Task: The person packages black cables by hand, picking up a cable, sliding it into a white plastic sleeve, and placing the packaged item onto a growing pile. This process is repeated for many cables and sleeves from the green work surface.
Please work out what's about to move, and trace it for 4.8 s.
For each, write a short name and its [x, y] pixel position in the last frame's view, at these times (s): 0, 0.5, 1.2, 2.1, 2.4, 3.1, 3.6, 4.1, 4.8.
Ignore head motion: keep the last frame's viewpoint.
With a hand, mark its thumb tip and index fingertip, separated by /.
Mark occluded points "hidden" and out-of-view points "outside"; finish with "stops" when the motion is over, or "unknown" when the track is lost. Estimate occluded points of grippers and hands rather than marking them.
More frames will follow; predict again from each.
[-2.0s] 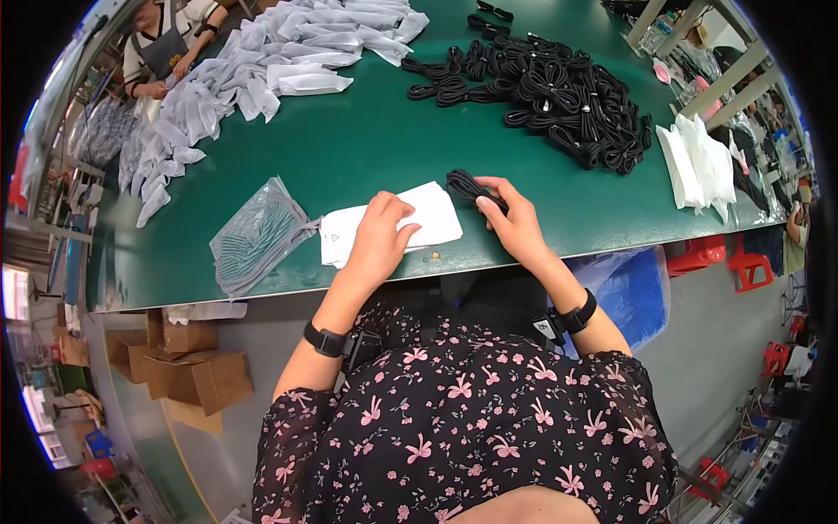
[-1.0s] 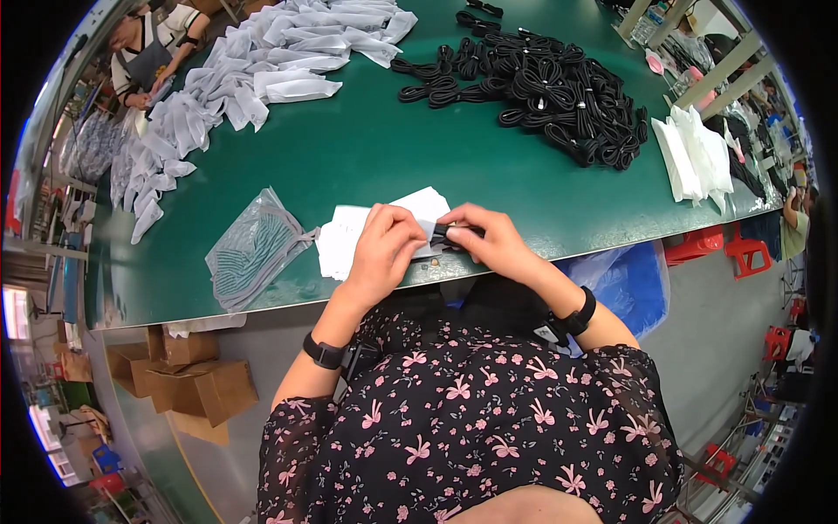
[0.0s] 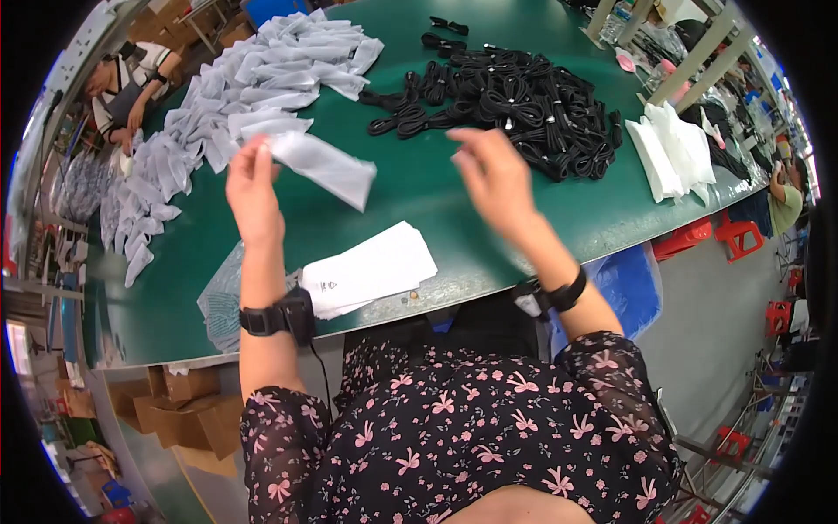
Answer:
coiled black cable: hidden hidden [451, 238] [421, 229] [384, 207] hidden hidden hidden hidden
coiled black cable: hidden hidden [429, 197] [420, 194] [425, 194] [433, 196] [425, 242] [438, 266] [425, 251]
white plastic sleeve: [325, 168] [291, 147] stops
white plastic sleeve: hidden [368, 266] [370, 266] [382, 236] [384, 222] [293, 171] stops
white plastic sleeve: hidden hidden hidden hidden hidden [372, 263] [371, 264] [348, 248] [340, 253]
left hand: [281, 148]/[286, 142] [402, 263]/[398, 258] [396, 255]/[391, 253] [395, 231]/[391, 229] [373, 177]/[382, 180] [388, 252]/[385, 242] [390, 256]/[387, 256] [399, 265]/[396, 261] [390, 244]/[386, 241]
right hand: [455, 161]/[453, 135] [504, 155]/[516, 151] [475, 260]/[461, 227] [428, 247]/[416, 219] [400, 208]/[400, 187] [434, 215]/[444, 186] [441, 256]/[432, 236] [436, 253]/[434, 272] [421, 253]/[423, 239]

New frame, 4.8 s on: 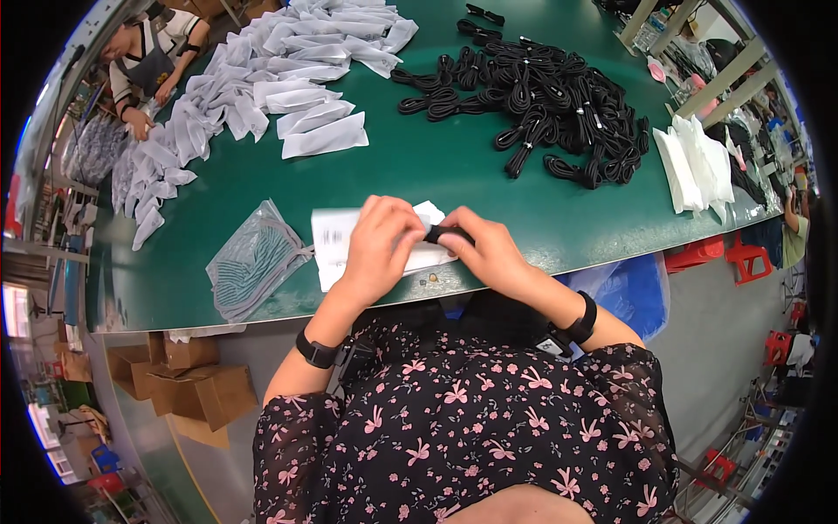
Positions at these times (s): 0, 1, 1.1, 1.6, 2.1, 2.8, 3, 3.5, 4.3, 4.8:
coiled black cable: [525, 148] [519, 161] [499, 155] [451, 230] [449, 227] hidden hidden hidden hidden hidden
coiled black cable: hidden hidden hidden [521, 133] [521, 133] [517, 135] [500, 148] [441, 222] [449, 205] hidden
white plastic sleeve: [360, 231] [354, 99] stops
white plastic sleeve: hidden [390, 243] [387, 246] [388, 246] [378, 230] [361, 134] [351, 131] stops
white plastic sleeve: hidden hidden hidden hidden hidden hidden [389, 243] [387, 245] [420, 213] [329, 162]
left hand: [412, 225]/[408, 222] [405, 230]/[402, 218] [420, 237]/[414, 229] [413, 235]/[407, 233] [418, 226]/[417, 222] [350, 158]/[345, 144] [410, 238]/[404, 229] [405, 235]/[399, 235] [413, 195]/[416, 197] [377, 195]/[373, 183]
right hand: [442, 238]/[445, 224] [536, 148]/[525, 133] [509, 173]/[504, 153] [470, 241]/[465, 220] [454, 239]/[455, 216] [535, 139]/[523, 125] [519, 139]/[513, 128] [460, 227]/[449, 206] [451, 221]/[454, 189] [570, 180]/[569, 163]

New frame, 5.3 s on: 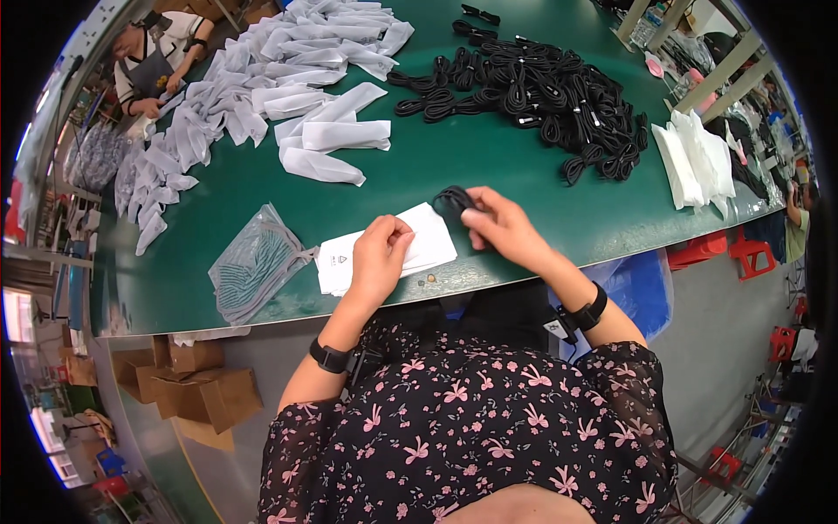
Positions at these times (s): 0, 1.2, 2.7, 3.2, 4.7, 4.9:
coiled black cable: [457, 203] [425, 212] hidden hidden hidden hidden
white plastic sleeve: [388, 246] [412, 221] [362, 140] stops
white plastic sleeve: hidden hidden [369, 240] [372, 250] [378, 104] [378, 104]
left hand: [410, 237]/[405, 237] [408, 195]/[406, 195] [420, 243]/[417, 240] [412, 238]/[411, 235] [405, 218]/[398, 201] [421, 237]/[411, 227]
right hand: [467, 215]/[457, 207] [438, 229]/[433, 195] [470, 252]/[460, 238] [463, 235]/[453, 243] [516, 99]/[526, 83] [521, 113]/[530, 100]

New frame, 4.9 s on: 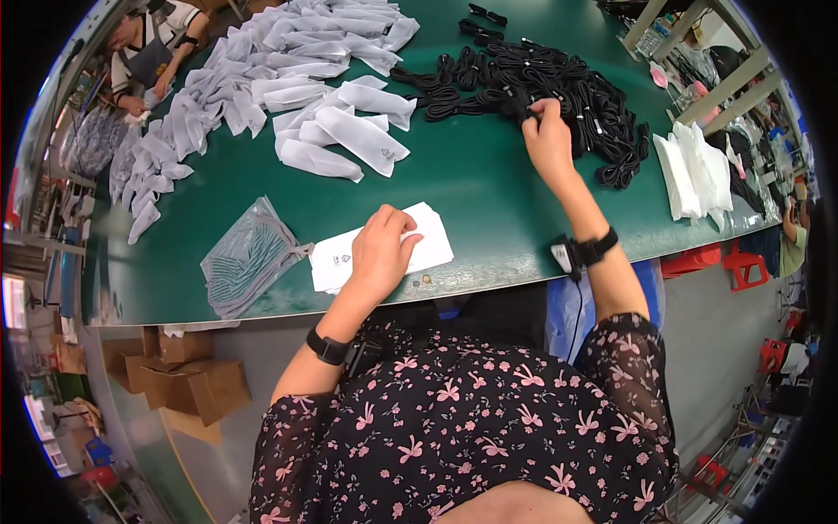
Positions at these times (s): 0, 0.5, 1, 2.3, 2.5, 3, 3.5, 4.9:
coiled black cable: [524, 107] [451, 214] [460, 241] hidden hidden hidden hidden hidden
coiled black cable: hidden hidden hidden [488, 187] [443, 222] [448, 238] [447, 195] hidden
white plastic sleeve: [382, 245] [382, 246] [381, 211] [315, 142] [315, 142] [315, 142] [315, 142] hidden
white plastic sleeve: hidden hidden hidden [381, 247] [382, 247] [368, 236] [417, 225] [371, 119]
left hand: [417, 237]/[407, 227] [411, 232]/[405, 228] [422, 237]/[419, 233] [408, 235]/[403, 233] [405, 232]/[401, 232] [415, 234]/[415, 230] [420, 199]/[417, 201] [354, 100]/[349, 91]
right hand: [523, 116]/[532, 104] [473, 234]/[465, 209] [461, 246]/[454, 222] [503, 201]/[499, 181] [469, 234]/[459, 213] [456, 245]/[449, 226] [448, 213]/[460, 193] [494, 117]/[490, 119]

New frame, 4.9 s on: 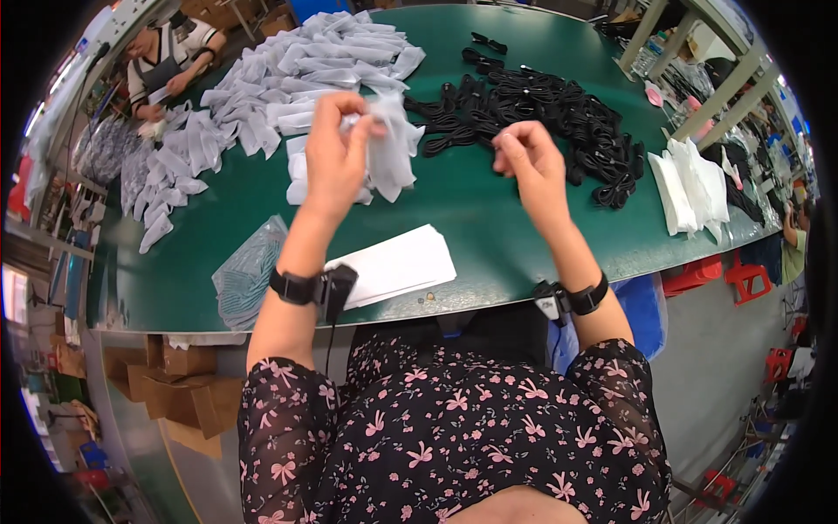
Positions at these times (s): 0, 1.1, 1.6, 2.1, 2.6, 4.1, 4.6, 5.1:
coiled black cable: hidden [523, 215] [468, 250] [462, 265] [448, 231] hidden hidden hidden
coiled black cable: hidden hidden hidden hidden hidden [461, 253] [464, 271] [466, 241]
white plastic sleeve: [390, 265] [390, 265] [394, 265] [390, 249] [425, 242] [339, 183] stops
white plastic sleeve: hidden hidden hidden hidden hidden [392, 265] [392, 245] [430, 248]
left hand: [373, 124]/[368, 115] [335, 249]/[331, 241] [422, 257]/[418, 255] [420, 256]/[419, 254] [412, 219]/[410, 216] [419, 259]/[416, 256] [435, 263]/[433, 260] [433, 228]/[432, 226]
right hand: [500, 143]/[497, 144] [525, 225]/[528, 206] [478, 262]/[474, 239] [468, 268]/[462, 252] [468, 247]/[465, 220] [481, 261]/[470, 240] [465, 269]/[460, 258] [451, 260]/[460, 233]

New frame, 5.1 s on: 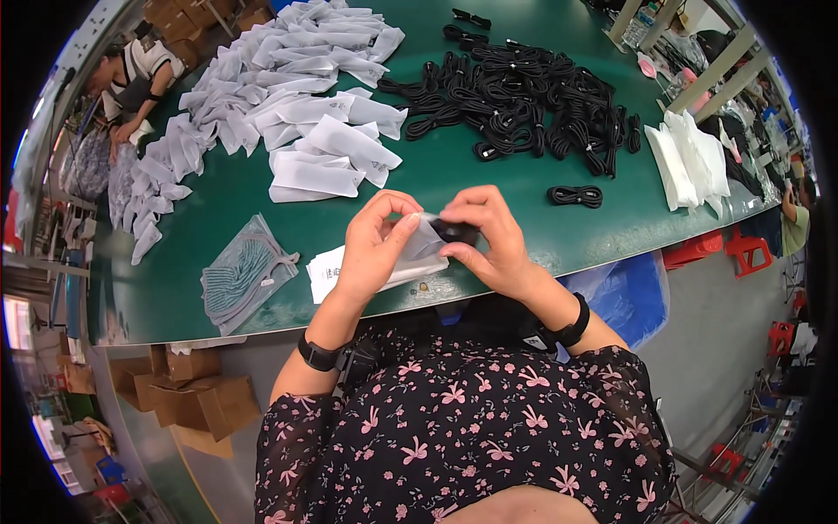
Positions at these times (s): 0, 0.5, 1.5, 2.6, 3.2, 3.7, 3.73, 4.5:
coiled black cable: [575, 196] [575, 196] [439, 253] hidden hidden hidden hidden hidden
coiled black cable: [503, 147] [503, 147] [503, 147] [507, 151] [471, 210] [449, 263] [453, 264] hidden
white plastic sleeve: [416, 238] [378, 164] [353, 150] hidden hidden hidden hidden hidden
white plastic sleeve: hidden hidden hidden [380, 255] [380, 255] [370, 250] [373, 252] [331, 146]
left hand: [416, 218]/[415, 216] [329, 128]/[335, 117] [406, 249]/[402, 247] [409, 245]/[406, 232] [404, 251]/[398, 245] [408, 254]/[403, 253] [410, 256]/[406, 255] [305, 140]/[304, 133]
right hand: [438, 251]/[444, 222] [479, 204]/[476, 184] [463, 260]/[449, 237] [509, 152]/[508, 136] [500, 223]/[501, 211] [474, 262]/[471, 257] [473, 261]/[469, 258] [503, 177]/[513, 152]

